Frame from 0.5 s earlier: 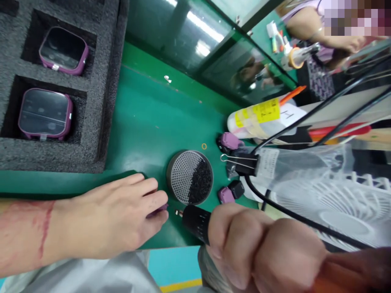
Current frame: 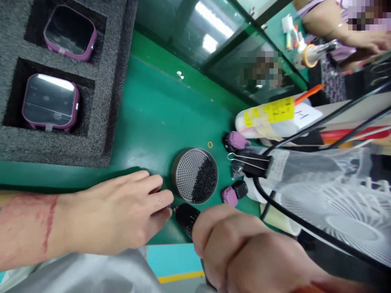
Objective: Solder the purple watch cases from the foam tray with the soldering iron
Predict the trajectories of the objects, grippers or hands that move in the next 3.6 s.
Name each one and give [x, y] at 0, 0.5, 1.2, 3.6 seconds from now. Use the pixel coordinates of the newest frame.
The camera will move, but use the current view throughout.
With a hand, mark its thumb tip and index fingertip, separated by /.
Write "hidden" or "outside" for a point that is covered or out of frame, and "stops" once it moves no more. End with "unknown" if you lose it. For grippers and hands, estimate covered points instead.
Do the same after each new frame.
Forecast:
orange electric screwdriver: hidden [311, 284] [382, 262] hidden
purple watch case: [160, 212] [159, 212] [154, 203] [157, 213]
left hand: [154, 216]/[150, 218] [153, 216]/[157, 217] [156, 213]/[160, 209] [155, 215]/[153, 214]

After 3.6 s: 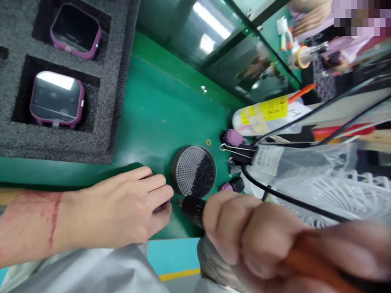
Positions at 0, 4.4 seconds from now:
purple watch case: [159, 208] outside
left hand: [157, 211]/[155, 210] [169, 213]/[170, 219]

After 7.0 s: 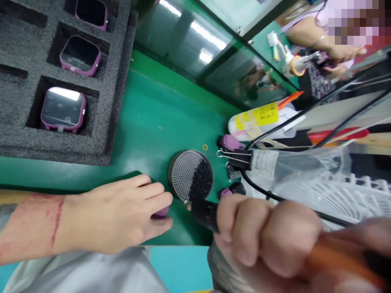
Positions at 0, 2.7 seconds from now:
orange electric screwdriver: [305, 248] [307, 233]
left hand: [153, 221]/[153, 220] [152, 227]/[146, 228]
right hand: [331, 256]/[381, 231] [258, 256]/[330, 225]

